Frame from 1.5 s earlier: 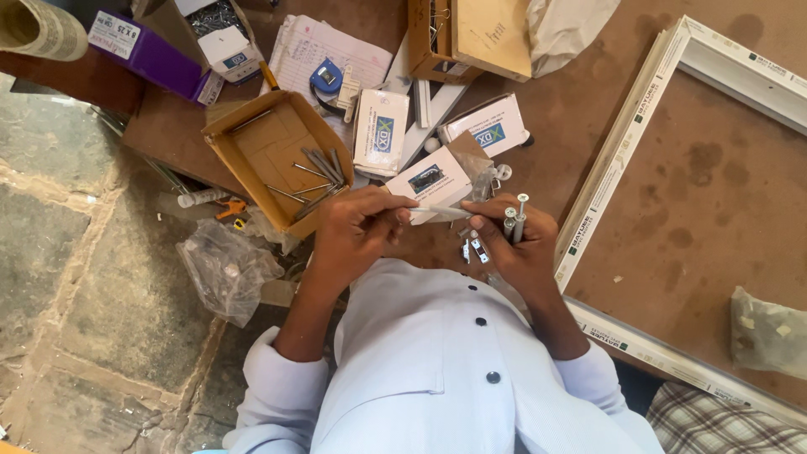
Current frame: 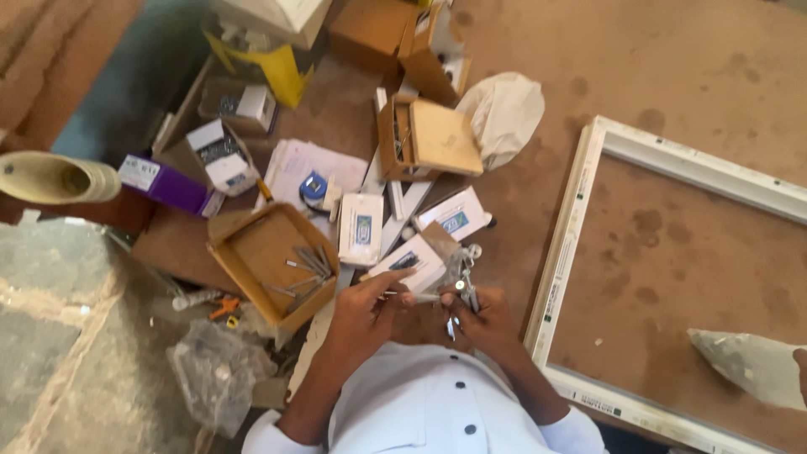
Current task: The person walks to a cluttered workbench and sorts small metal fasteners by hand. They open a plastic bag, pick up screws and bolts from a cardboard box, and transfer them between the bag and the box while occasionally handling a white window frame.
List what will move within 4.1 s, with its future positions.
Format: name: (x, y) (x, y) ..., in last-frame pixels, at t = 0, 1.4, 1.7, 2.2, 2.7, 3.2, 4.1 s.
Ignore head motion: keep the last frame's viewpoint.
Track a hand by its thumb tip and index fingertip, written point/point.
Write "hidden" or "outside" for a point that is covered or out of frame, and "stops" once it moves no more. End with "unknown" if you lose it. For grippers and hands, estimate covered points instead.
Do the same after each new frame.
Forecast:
bunch of screws with wall plugs: (468, 296) (457, 299) (457, 307) (505, 286) (522, 299) (523, 300) (530, 303)
long screw with grey wall plug: (422, 298) (435, 301) (448, 299) hidden hidden hidden hidden
left hand: (401, 294)/(408, 269) (417, 292)/(425, 285) (432, 294)/(439, 284) (361, 263)/(360, 248) (305, 263)/(288, 256) (327, 259)/(299, 247) (306, 246)/(299, 243)
right hand: (444, 298)/(442, 303) (444, 305)/(441, 315) (447, 309)/(443, 334) (497, 288)/(491, 296) (510, 301)/(500, 304) (509, 307)/(501, 303) (511, 308)/(504, 305)

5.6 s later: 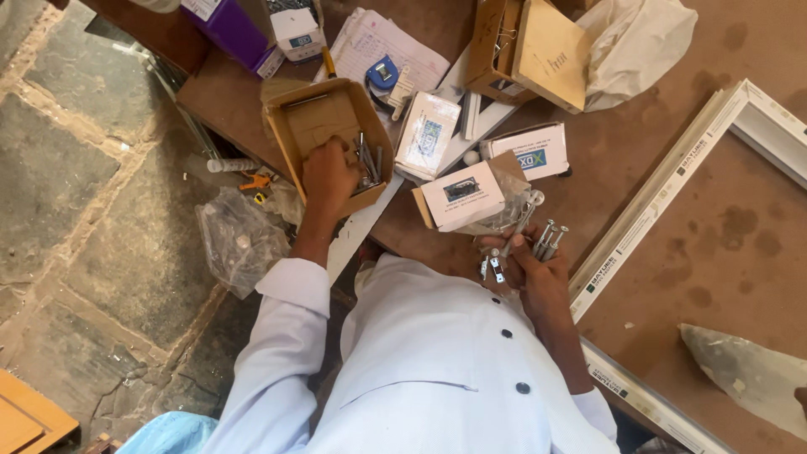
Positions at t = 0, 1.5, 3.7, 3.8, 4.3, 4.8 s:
bunch of screws with wall plugs: (547, 242) (535, 252) (531, 255) (535, 257) (566, 261) (545, 264)
long screw with grey wall plug: (521, 222) (518, 245) (516, 256) hidden hidden hidden
grey wall plug: hidden hidden hidden (521, 263) (518, 259) (511, 286)
left hand: (368, 160)/(348, 142) (513, 256)/(517, 241) (520, 237)/(520, 222) (520, 236)/(520, 234) (503, 235)/(502, 239) (513, 257)/(510, 246)
right hand: (517, 235)/(509, 236) (533, 232)/(520, 229) (601, 190)/(602, 200) (639, 183)/(643, 191) (733, 235)/(710, 212) (623, 224)/(587, 186)

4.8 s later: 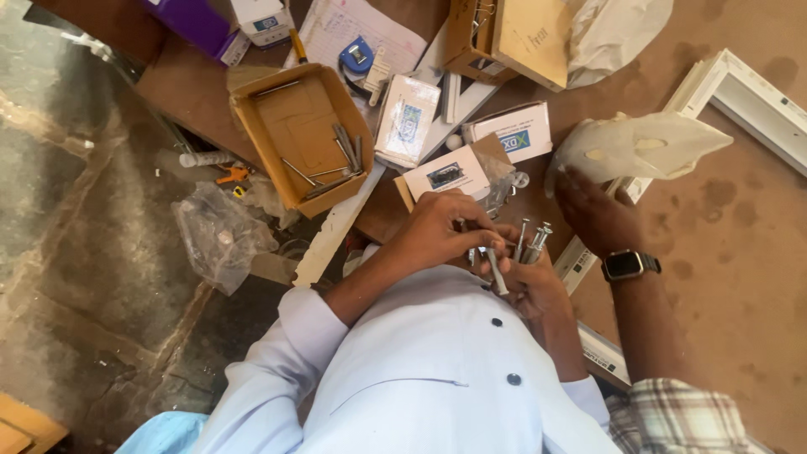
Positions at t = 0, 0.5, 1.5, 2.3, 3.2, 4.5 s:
bunch of screws with wall plugs: (531, 246) (552, 242) (558, 258) (550, 258) (559, 268) (562, 255)
grey wall plug: (497, 271) (514, 245) (518, 254) (507, 257) (519, 262) (511, 246)
left hand: (497, 244)/(494, 232) (343, 152)/(337, 142) (347, 180)/(343, 165) (347, 187)/(346, 172) (343, 190)/(345, 174) (428, 177)/(433, 161)
right hand: (607, 202)/(571, 165) (548, 194)/(541, 171) (527, 258)/(529, 243) (518, 260)/(519, 232) (529, 262)/(533, 238) (527, 246)/(533, 236)

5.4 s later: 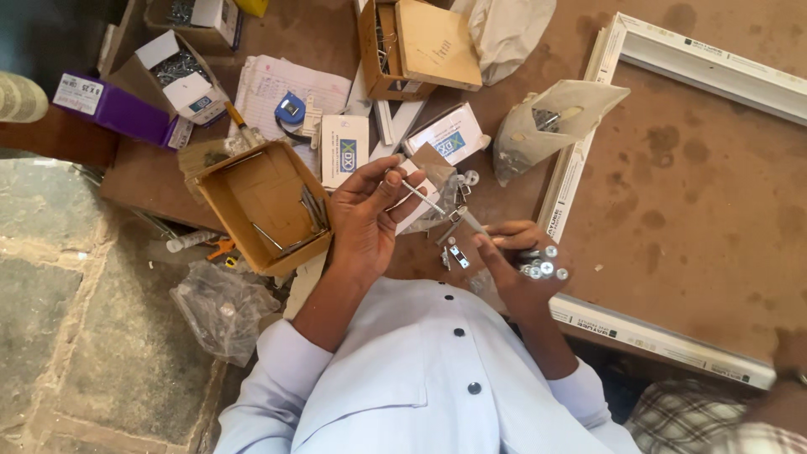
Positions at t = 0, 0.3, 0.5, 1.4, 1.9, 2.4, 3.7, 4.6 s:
bunch of screws with wall plugs: (540, 265) (534, 274) (530, 280) (507, 245) (504, 245) (513, 231) (546, 230) (546, 233)
grey wall plug: (473, 222) (468, 230) (463, 232) (466, 249) (470, 263) hidden hidden hidden
long steel screw: (422, 197) (417, 195) (422, 198) (461, 227) (460, 235) hidden hidden hidden
left hand: (393, 177)/(395, 162) (385, 175)/(388, 160) (390, 175)/(392, 160) (454, 222)/(464, 206) (455, 231)/(466, 220) (435, 202)/(446, 194) (309, 207)/(286, 195) (295, 177)/(282, 179)
right hand: (481, 237)/(500, 243) (477, 243)/(491, 232) (473, 245)/(486, 238) (477, 255)/(466, 252) (472, 259)/(461, 245) (500, 226)/(489, 243) (533, 226)/(518, 229) (526, 232)/(512, 231)

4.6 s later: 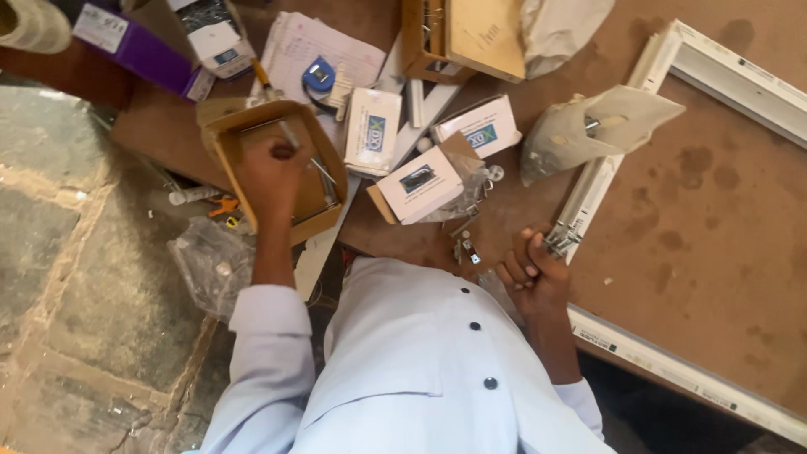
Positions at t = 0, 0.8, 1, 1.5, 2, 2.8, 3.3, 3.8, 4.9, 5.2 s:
bunch of screws with wall plugs: (561, 241) (502, 235) (506, 233) (570, 226) (587, 237) (564, 263) (551, 259) (562, 242) (566, 214) (565, 220)
grey wall plug: (288, 134) (443, 206) (445, 199) (424, 177) (452, 199) (459, 203) (458, 201) (455, 195) (487, 212) (509, 214)
long steel screw: (320, 169) (451, 254) (454, 252) (514, 218) (521, 211) (518, 210) (506, 207) (503, 204) (524, 207) (540, 210)
left hand: (310, 147)/(296, 147) (452, 224)/(445, 220) (452, 221)/(449, 214) (423, 178)/(422, 147) (448, 192)/(439, 178) (459, 199)/(456, 194) (466, 200)/(465, 193) (468, 201)/(466, 192) (491, 216)/(497, 203) (501, 221)/(497, 220)
right hand: (541, 236)/(527, 234) (455, 252)/(455, 225) (459, 251)/(457, 224) (517, 226)/(529, 179) (525, 215)/(567, 192) (516, 215)/(559, 207) (498, 217)/(523, 216) (511, 204)/(525, 194) (532, 213)/(527, 195) (541, 209)/(524, 200)

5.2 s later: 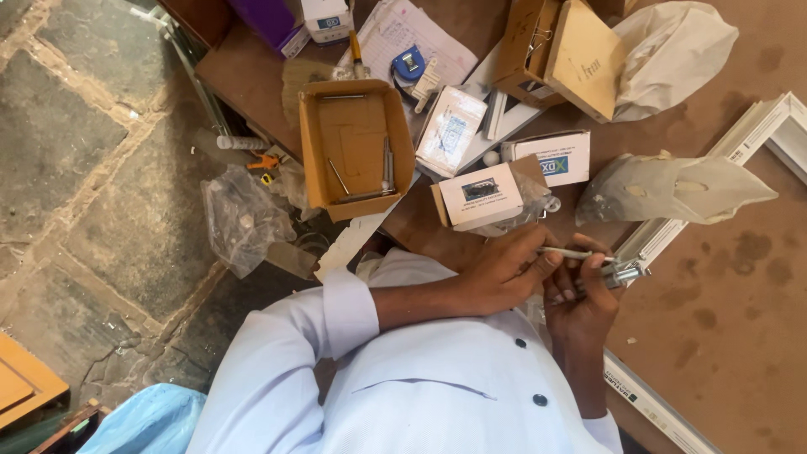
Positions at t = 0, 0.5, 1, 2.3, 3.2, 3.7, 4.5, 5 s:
bunch of screws with wall plugs: (620, 274) (643, 284) (626, 301) (648, 254) (647, 260) (640, 261) (529, 237) (573, 239)
open brown cardboard box: (354, 145) (354, 145) (360, 140) (364, 171) (355, 192) (358, 189) (362, 177) (362, 177)
long steel screw: (338, 178) (338, 178) hidden hidden (385, 231) (409, 211) (499, 222) (489, 213)
left hand: (559, 257)/(551, 254) (447, 181)/(448, 167) (340, 185)/(348, 176) (376, 214)/(380, 213) (377, 236)/(378, 227) (396, 230)/(391, 222) (489, 237)/(483, 234) (473, 212)/(476, 215)
right hand: (599, 257)/(582, 242) (676, 264)/(632, 277) (644, 284)/(614, 295) (623, 246)/(622, 256) (618, 247)/(621, 261) (608, 253)/(614, 260) (502, 240)/(497, 228) (589, 221)/(572, 223)

